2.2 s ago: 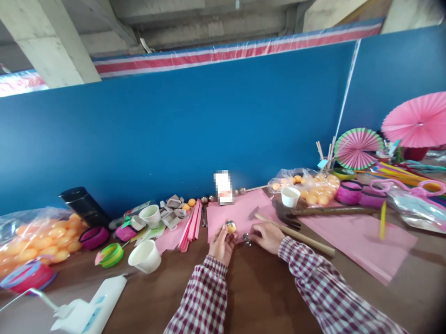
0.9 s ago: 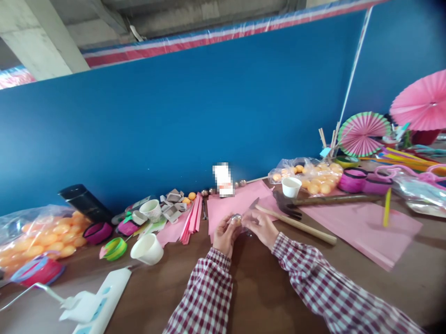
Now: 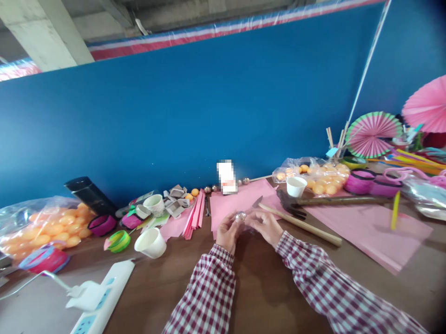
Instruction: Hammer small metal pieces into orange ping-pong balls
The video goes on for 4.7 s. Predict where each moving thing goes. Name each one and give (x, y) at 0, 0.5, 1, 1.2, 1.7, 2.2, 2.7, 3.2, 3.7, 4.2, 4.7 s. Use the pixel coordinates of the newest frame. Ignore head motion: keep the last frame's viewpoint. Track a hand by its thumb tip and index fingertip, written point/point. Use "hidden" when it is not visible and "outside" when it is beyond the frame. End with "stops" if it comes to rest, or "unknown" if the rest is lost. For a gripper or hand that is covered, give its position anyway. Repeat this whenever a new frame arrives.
orange ping-pong ball studded with metal tacks: (240, 218) (240, 218) (240, 218) (240, 218) (240, 218) (241, 219) (242, 220) (242, 219) (238, 218) (234, 216) (229, 215)
small hammer with light wooden handle: (298, 223) (298, 223) (298, 223) (298, 223) (298, 223) (298, 223) (298, 223) (298, 223) (298, 223) (295, 223) (284, 211)
left hand: (240, 218)/(237, 211) (240, 218)/(237, 211) (241, 219)/(238, 211) (241, 219)/(238, 211) (241, 219)/(238, 211) (242, 220)/(239, 211) (244, 220)/(240, 212) (241, 218)/(241, 212) (237, 216)/(236, 211) (237, 219)/(229, 210) (233, 218)/(227, 210)
right hand: (246, 220)/(246, 223) (247, 220)/(246, 224) (247, 220)/(247, 224) (247, 220)/(248, 224) (246, 221)/(244, 211) (246, 221)/(244, 212) (246, 220)/(244, 214) (246, 220)/(244, 213) (261, 209)/(258, 205) (279, 213)/(273, 211) (267, 207)/(258, 194)

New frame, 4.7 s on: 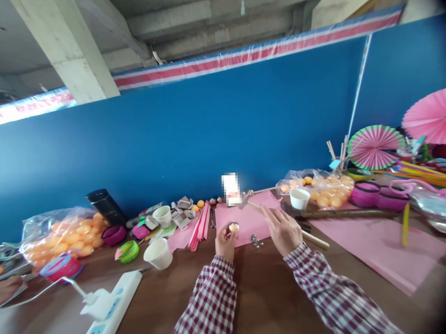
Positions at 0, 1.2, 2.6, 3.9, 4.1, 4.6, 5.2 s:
small hammer with light wooden handle: (284, 223) (282, 229) (296, 238) (299, 237) (298, 236) (303, 239) (303, 239)
left hand: (237, 230)/(232, 222) (233, 227)/(234, 223) (244, 229)/(242, 224) (241, 227)/(242, 225) (240, 227)/(240, 224) stops
right hand: (269, 219)/(260, 206) (264, 224)/(257, 211) (283, 225)/(277, 220) (285, 225)/(276, 218) (285, 225)/(274, 216) (258, 230)/(250, 225) (257, 232)/(256, 236)

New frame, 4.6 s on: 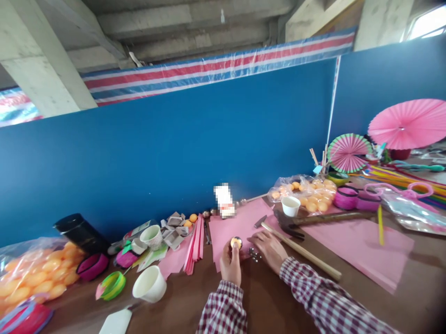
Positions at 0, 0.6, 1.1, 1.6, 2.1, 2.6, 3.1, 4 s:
orange ping-pong ball studded with metal tacks: (236, 243) (237, 245) (238, 239) (239, 241) (240, 243) (244, 243) stops
left hand: (237, 243)/(236, 239) (238, 246)/(235, 240) (243, 242)/(235, 233) (242, 244)/(234, 235) (240, 243)/(237, 237) (244, 246)/(240, 237) (247, 246)/(242, 236) (249, 247)/(243, 237)
right hand: (256, 244)/(248, 238) (255, 246)/(254, 250) (255, 245)/(256, 250) (255, 240)/(254, 244) (253, 242)/(252, 244) (253, 244)/(252, 244) (252, 245)/(253, 247) (252, 245)/(254, 251)

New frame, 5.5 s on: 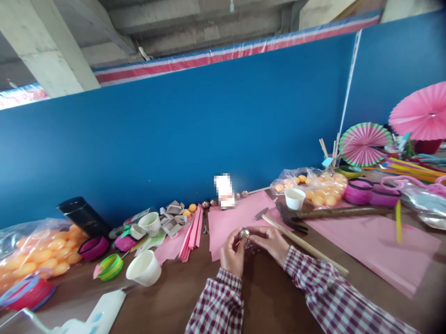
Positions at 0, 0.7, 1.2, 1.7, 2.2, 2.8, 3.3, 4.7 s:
orange ping-pong ball studded with metal tacks: (245, 235) (246, 235) (244, 235) (231, 230) stops
small hammer with light wooden handle: (302, 242) (302, 242) (302, 242) (300, 240) (287, 229) (281, 236) stops
left hand: (246, 238)/(242, 228) (247, 238)/(243, 228) (245, 236)/(242, 228) (235, 232)/(228, 224) (236, 234)/(229, 225) (233, 230)/(226, 224) stops
right hand: (251, 237)/(246, 229) (251, 235)/(246, 229) (249, 236)/(246, 230) (281, 226)/(272, 222) (271, 225)/(261, 214) (266, 231)/(252, 216) stops

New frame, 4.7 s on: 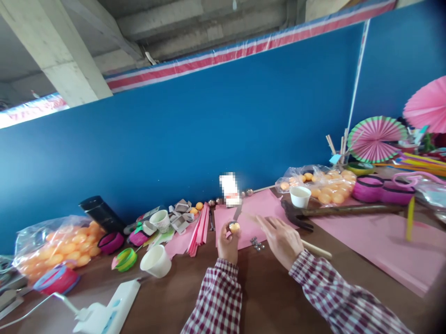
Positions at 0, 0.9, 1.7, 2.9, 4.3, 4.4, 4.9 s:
small hammer with light wooden handle: (284, 233) (285, 233) (284, 232) (283, 233) (302, 235) (303, 236) (299, 238)
left hand: (239, 229)/(231, 221) (240, 230)/(232, 221) (232, 226)/(233, 224) (230, 227)/(231, 224) (233, 226)/(233, 225) (235, 226)/(235, 224) (240, 227)/(236, 225)
right hand: (268, 228)/(257, 213) (268, 228)/(257, 213) (268, 228)/(258, 213) (266, 229)/(256, 214) (284, 221)/(276, 218) (278, 222)/(269, 217) (258, 236)/(253, 235)

